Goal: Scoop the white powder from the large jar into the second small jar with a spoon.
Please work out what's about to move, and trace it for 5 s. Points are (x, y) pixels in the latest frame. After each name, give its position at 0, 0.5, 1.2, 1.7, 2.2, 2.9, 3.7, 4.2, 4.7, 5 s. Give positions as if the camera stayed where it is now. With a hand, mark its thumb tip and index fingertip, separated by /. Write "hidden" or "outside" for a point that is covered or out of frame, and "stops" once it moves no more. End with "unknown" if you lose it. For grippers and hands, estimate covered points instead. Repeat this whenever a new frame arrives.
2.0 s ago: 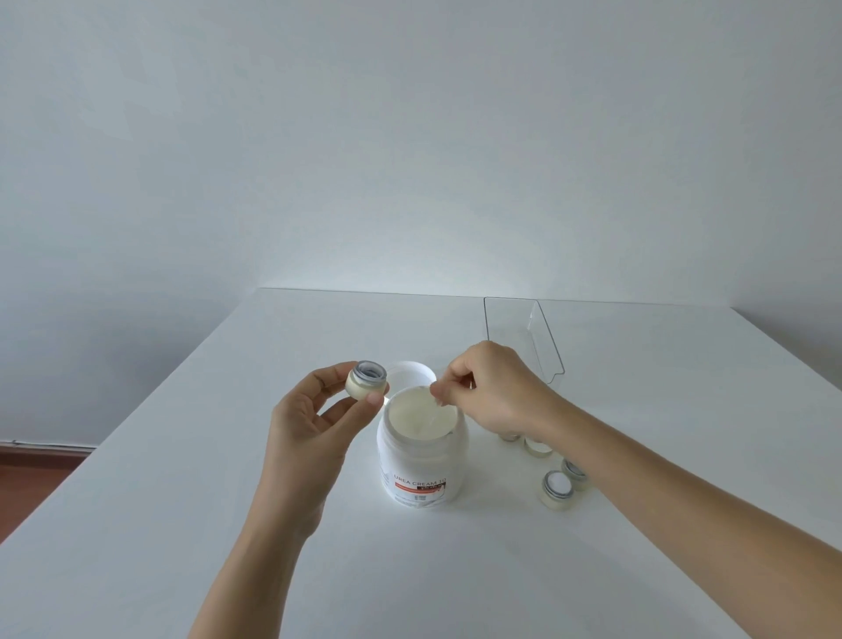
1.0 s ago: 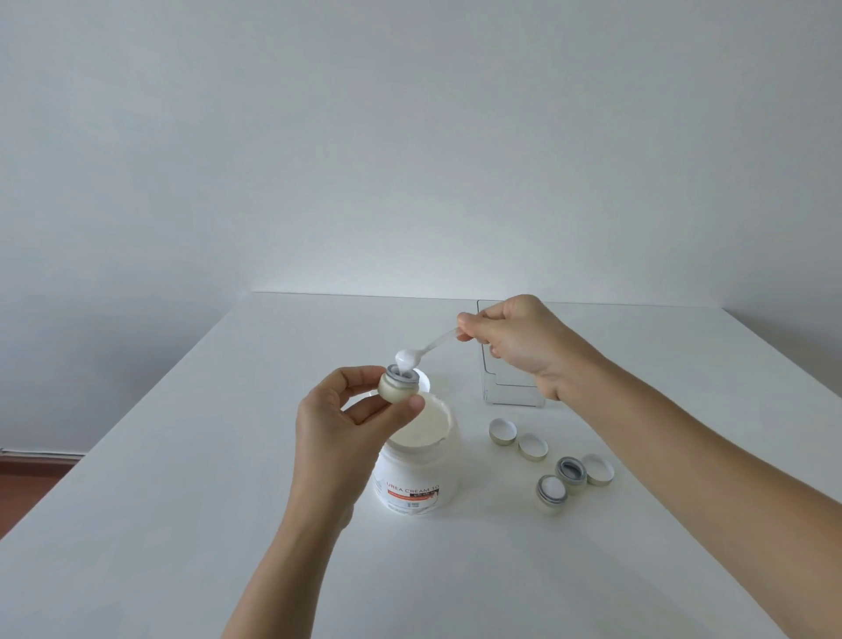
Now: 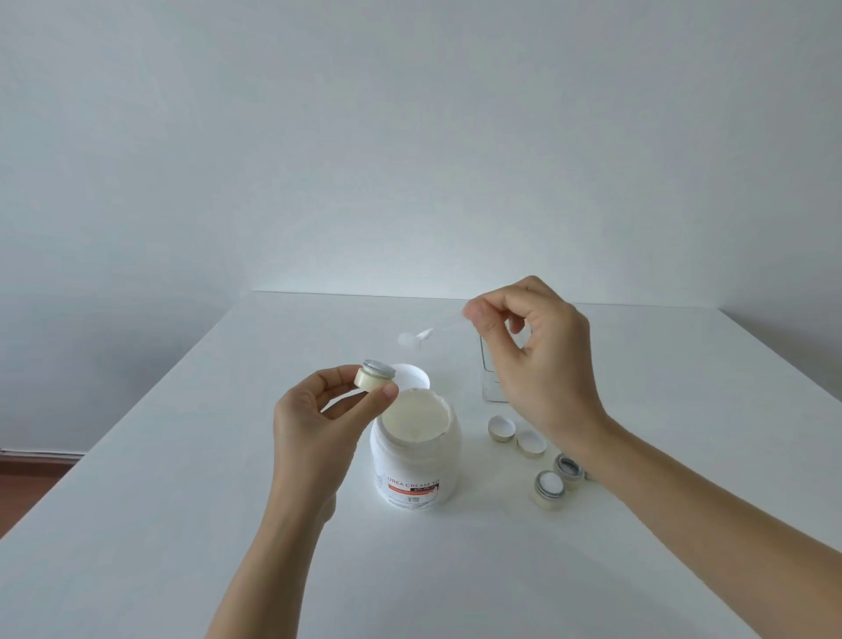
small cream-colored jar with silver rim: (375, 375) (366, 374) (364, 379) (384, 380) (392, 377) (378, 372) (360, 380) (360, 382) (382, 385) (389, 381)
translucent plastic spoon: (442, 325) (421, 400) (440, 394) (454, 336) (426, 343) (421, 361) (418, 410) (434, 400) (446, 332) (427, 341)
left hand: (392, 390)/(371, 374) (368, 386)/(362, 370) (375, 390)/(363, 374) (393, 389)/(387, 374) (403, 394)/(398, 370) (382, 382)/(384, 369) (356, 391)/(357, 372) (366, 403)/(366, 377) (399, 404)/(385, 379) (399, 400)/(394, 378)
right hand: (475, 302)/(470, 319) (417, 375)/(418, 379) (454, 357)/(462, 389) (469, 319)/(470, 340) (446, 310)/(441, 336) (449, 338)/(447, 348) (407, 383)/(414, 394) (447, 362)/(453, 392) (459, 314)/(455, 335) (450, 305)/(443, 337)

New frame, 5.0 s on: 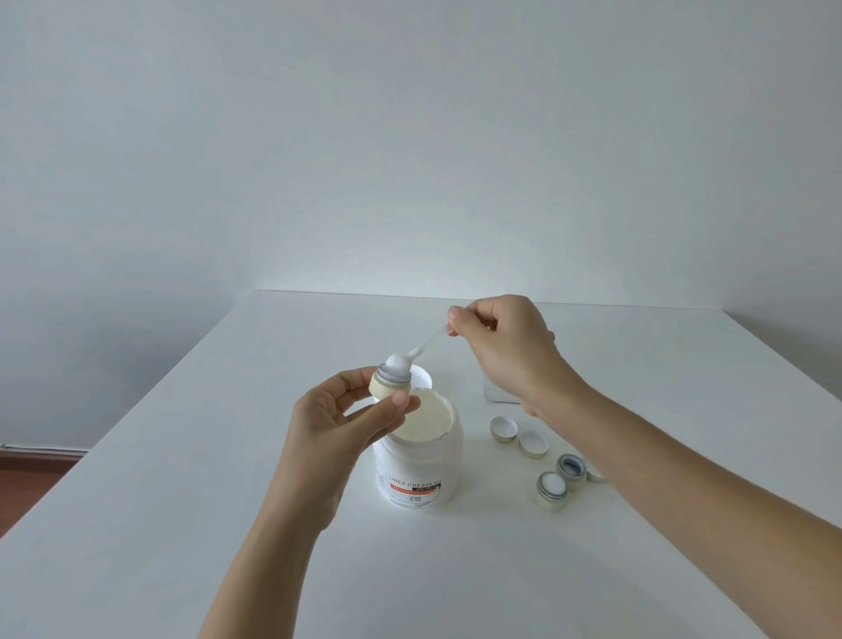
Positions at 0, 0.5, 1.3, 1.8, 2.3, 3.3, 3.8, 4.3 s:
small cream-colored jar with silver rim: (392, 381) (381, 374) (364, 381) (360, 384) (366, 389) (390, 377) (379, 378) (395, 396)
translucent plastic spoon: (430, 341) (412, 367) (429, 394) (433, 406) (453, 362) (427, 361) (460, 336) (427, 372)
left hand: (402, 399)/(397, 378) (385, 381)/(390, 373) (362, 399)/(365, 371) (360, 402)/(369, 377) (384, 407)/(371, 383) (391, 385)/(398, 373) (384, 396)/(383, 372) (410, 420)/(400, 384)
right hand: (454, 304)/(446, 337) (432, 340)/(432, 353) (433, 370)/(435, 380) (429, 376)/(441, 403) (466, 334)/(465, 361) (453, 343)/(448, 350) (498, 320)/(487, 326) (449, 349)/(441, 374)

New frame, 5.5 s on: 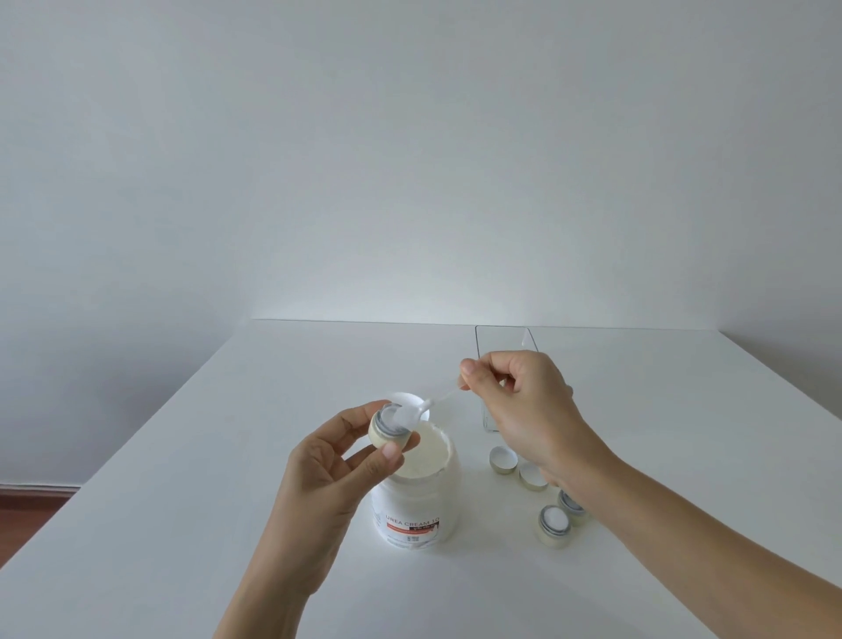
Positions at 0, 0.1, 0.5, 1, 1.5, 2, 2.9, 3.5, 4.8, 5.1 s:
small cream-colored jar with silver rim: (391, 427) (392, 426) (394, 427) (392, 434) (364, 421) (364, 420) (387, 427) (397, 432) (388, 445) (395, 446)
translucent plastic spoon: (441, 397) (442, 392) (444, 385) (446, 376) (460, 414) (440, 448) (462, 396) (451, 407) (469, 387) (465, 435)
left hand: (399, 450)/(400, 408) (400, 449)/(400, 406) (384, 433)/(406, 414) (366, 410)/(416, 437) (339, 417)/(382, 418) (347, 426)/(368, 406) (383, 443)/(393, 413) (399, 454)/(408, 417) (370, 420)/(408, 443) (391, 465)/(401, 432)
right hand: (467, 355)/(463, 391) (469, 351)/(465, 386) (469, 348)/(462, 379) (474, 339)/(467, 373) (478, 363)/(497, 400) (471, 414)/(462, 440) (494, 362)/(494, 396) (485, 369)/(482, 402) (498, 360)/(492, 392) (489, 398)/(523, 426)

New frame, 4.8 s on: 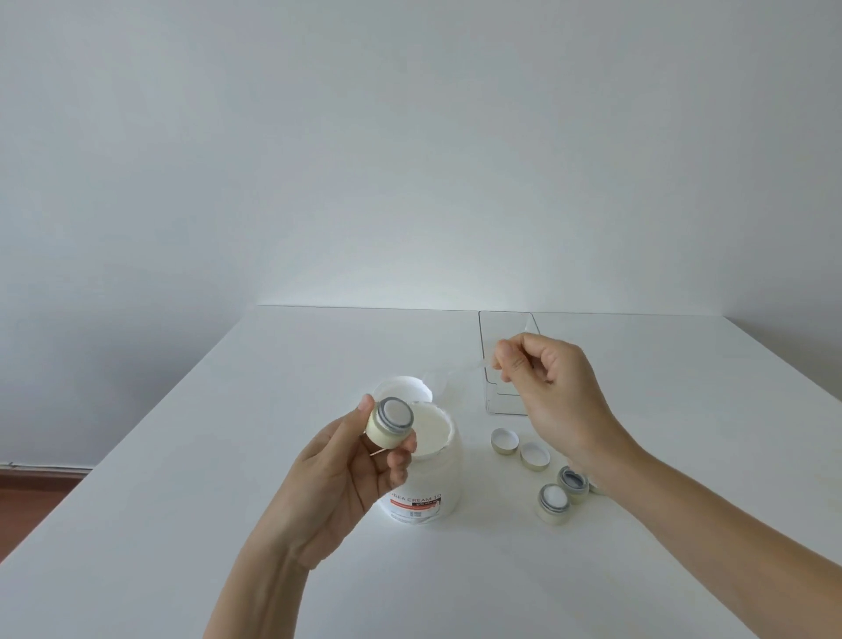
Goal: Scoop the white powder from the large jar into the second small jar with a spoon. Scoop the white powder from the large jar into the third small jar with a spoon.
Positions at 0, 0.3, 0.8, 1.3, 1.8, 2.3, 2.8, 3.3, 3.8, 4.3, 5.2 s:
small cream-colored jar with silver rim: (391, 422) (398, 423) (506, 500) (527, 504) (525, 502) stops
small cream-colored jar with silver rim: (572, 485) (572, 485) (572, 485) (572, 485) (572, 485) (575, 462) (431, 414) (348, 410) (349, 417) (382, 411) (380, 402)
translucent plastic spoon: (471, 368) (467, 415) (550, 386) (622, 415) (643, 403) (639, 396) (519, 387) (476, 401) (434, 414) (441, 363) (419, 380)
left hand: (373, 398)/(410, 420) (394, 441)/(404, 410) (524, 536)/(500, 463) (530, 515)/(522, 458) (594, 494)/(565, 441) (583, 465)/(568, 440) (450, 430)/(441, 403) (365, 431)/(350, 404) (365, 442)/(346, 407) (399, 436)/(378, 407) (401, 414)/(378, 399)
right hand: (499, 342)/(493, 373) (491, 379)/(523, 406) (585, 364)/(597, 401) (658, 401)/(651, 434) (683, 388)/(673, 425) (678, 380)/(668, 413) (544, 370)/(547, 402) (398, 399)/(422, 409) (444, 379)/(467, 406) (456, 341)/(463, 367) (444, 351)/(448, 361)

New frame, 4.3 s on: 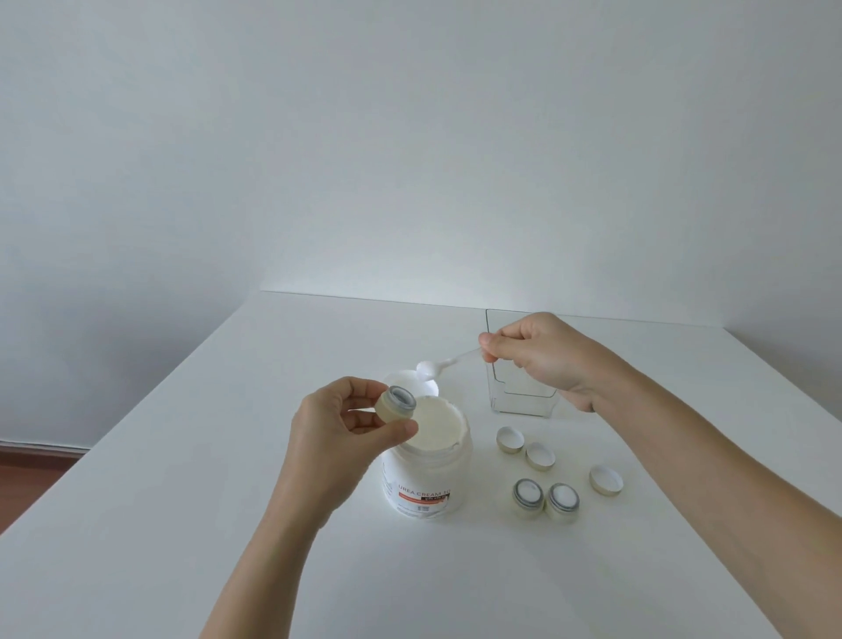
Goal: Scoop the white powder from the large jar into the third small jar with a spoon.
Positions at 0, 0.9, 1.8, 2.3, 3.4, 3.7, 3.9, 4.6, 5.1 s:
small cream-colored jar with silver rim: (396, 404) (395, 395) (364, 398) (376, 400) (404, 396) (397, 396) (390, 397) (375, 393) (379, 394)
translucent plastic spoon: (457, 360) (440, 375) (436, 427) (464, 379) (437, 378) (445, 375) (460, 361) (432, 427) (459, 397)
left hand: (412, 430)/(392, 400) (415, 409)/(391, 392) (383, 418)/(362, 392) (397, 421)/(372, 395) (425, 410)/(401, 393) (417, 411)/(396, 396) (409, 413)/(388, 396) (388, 403)/(371, 385) (397, 412)/(382, 389)
right hand: (473, 338)/(479, 364) (467, 347)/(469, 358) (424, 398)/(450, 418) (487, 348)/(486, 377) (450, 352)/(458, 367) (470, 344)/(472, 359) (488, 331)/(490, 351) (419, 395)/(433, 420) (478, 365)/(481, 399)

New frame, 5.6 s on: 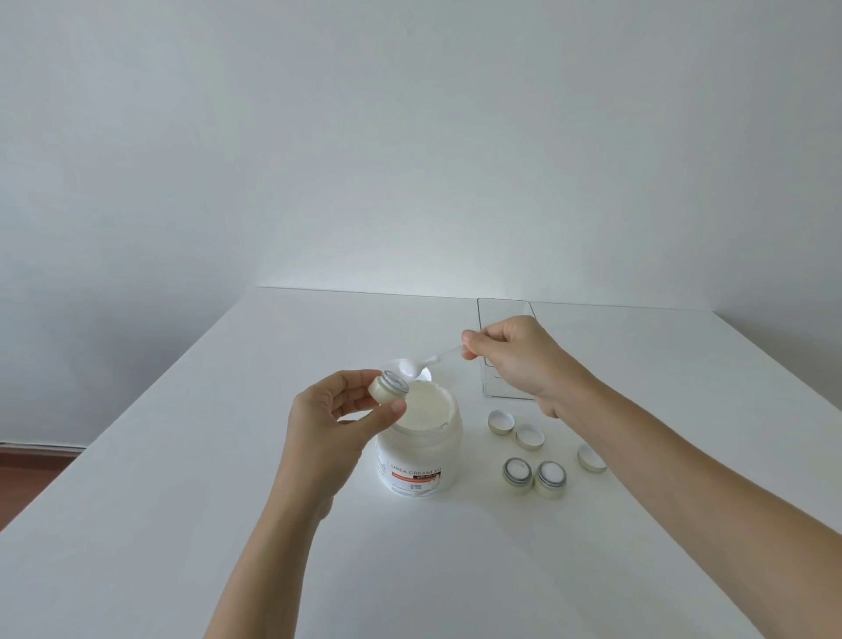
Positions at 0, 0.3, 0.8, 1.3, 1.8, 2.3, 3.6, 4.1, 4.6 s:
small cream-colored jar with silver rim: (388, 387) (391, 389) (388, 386) (370, 387) (363, 383) (370, 388) (378, 380) (368, 381) (364, 378)
translucent plastic spoon: (439, 356) (431, 364) (429, 375) (443, 378) (421, 408) (444, 381) (414, 360) (423, 386) (430, 408)
left hand: (402, 407)/(390, 383) (406, 403)/(390, 382) (402, 394)/(390, 385) (384, 396)/(364, 376) (379, 400)/(364, 376) (391, 407)/(369, 382) (391, 387)/(379, 379) (377, 390)/(380, 382) (365, 383)/(364, 366)
right hand: (462, 331)/(458, 359) (453, 326)/(456, 356) (451, 354)/(452, 368) (460, 352)/(466, 367) (408, 381)/(425, 399) (460, 348)/(465, 378) (436, 327)/(442, 344) (427, 367)/(445, 375) (417, 380)/(436, 395)

